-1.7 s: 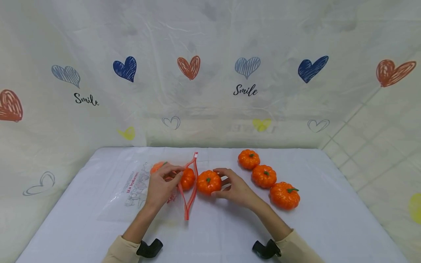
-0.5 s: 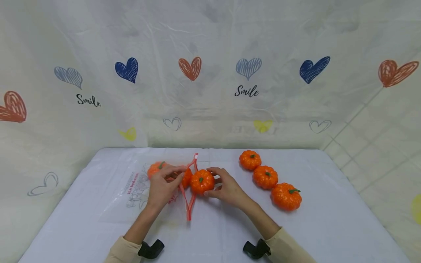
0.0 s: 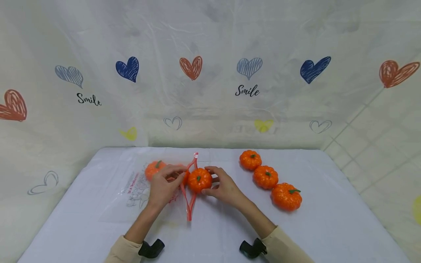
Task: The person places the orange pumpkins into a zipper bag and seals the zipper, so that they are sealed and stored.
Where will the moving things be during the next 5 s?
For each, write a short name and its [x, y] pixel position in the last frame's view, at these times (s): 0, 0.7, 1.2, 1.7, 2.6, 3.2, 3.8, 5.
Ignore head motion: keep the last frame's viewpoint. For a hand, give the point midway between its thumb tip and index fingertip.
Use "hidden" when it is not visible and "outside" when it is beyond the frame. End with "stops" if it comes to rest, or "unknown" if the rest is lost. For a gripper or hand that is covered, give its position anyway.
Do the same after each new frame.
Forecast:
small orange pumpkin: [199, 180] [195, 179] [193, 178] [192, 177] [189, 174] [186, 173] stops
small orange pumpkin: [156, 172] [152, 171] [150, 171] [148, 170] [144, 170] stops
small orange pumpkin: [179, 177] [174, 176] [171, 174] [169, 174] [166, 172] [163, 171] stops
right hand: [209, 180] [205, 179] [204, 180] [202, 178] [199, 176] [198, 176] [204, 178] [234, 168]

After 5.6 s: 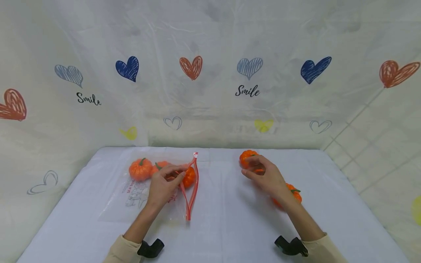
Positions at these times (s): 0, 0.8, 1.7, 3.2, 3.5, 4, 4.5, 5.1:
large orange pumpkin: [287, 197] [287, 197] [287, 197] [284, 198] [283, 198] [277, 199] [273, 198] [268, 191]
right hand: [251, 167] [273, 169] [291, 179] [290, 195] [290, 197] [284, 198] [280, 198] [275, 192]

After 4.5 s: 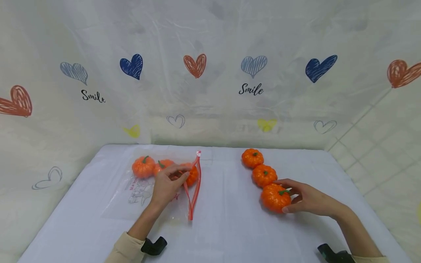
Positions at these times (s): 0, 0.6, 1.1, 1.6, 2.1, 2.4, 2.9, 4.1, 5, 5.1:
large orange pumpkin: [276, 197] [271, 190] [263, 186] [253, 184] [241, 181] [235, 182] [226, 181] [206, 189] [200, 188] [200, 188]
right hand: [283, 197] [278, 191] [272, 185] [260, 185] [249, 181] [243, 182] [235, 182] [216, 189] [209, 188] [209, 187]

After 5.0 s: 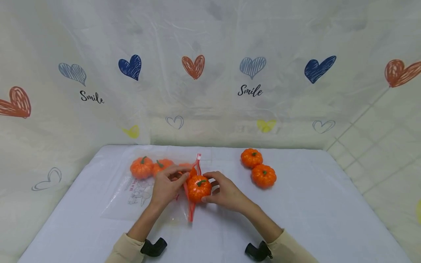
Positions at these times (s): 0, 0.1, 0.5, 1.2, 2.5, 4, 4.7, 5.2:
large orange pumpkin: [199, 188] [199, 189] [195, 194] [194, 189] [186, 195] stops
right hand: [207, 188] [207, 188] [204, 192] [201, 188] [216, 185] [255, 165] [269, 165] [273, 169]

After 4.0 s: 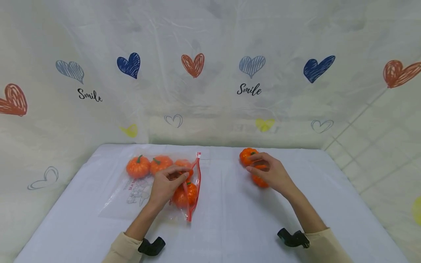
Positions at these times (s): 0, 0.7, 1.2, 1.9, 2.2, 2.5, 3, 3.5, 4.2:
small orange pumpkin: [262, 177] [262, 177] [262, 177] [264, 176] [262, 176] [259, 178] [256, 178] [249, 178] [235, 180]
right hand: [254, 164] [268, 164] [272, 169] [271, 174] [270, 176] [267, 179] [265, 179] [259, 177] [245, 180]

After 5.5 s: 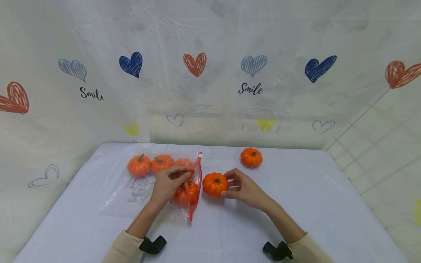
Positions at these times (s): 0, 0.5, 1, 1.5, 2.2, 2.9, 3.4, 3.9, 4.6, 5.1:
large orange pumpkin: [186, 194] [186, 194] [177, 194] [174, 193] [171, 192] [165, 191] [158, 187] stops
small orange pumpkin: [215, 185] [208, 190] [202, 192] [199, 191] [195, 191] [189, 192] [185, 193] stops
right hand: [228, 186] [220, 190] [215, 192] [211, 189] [207, 191] [203, 192] [200, 194] [208, 188] [235, 168] [248, 161]

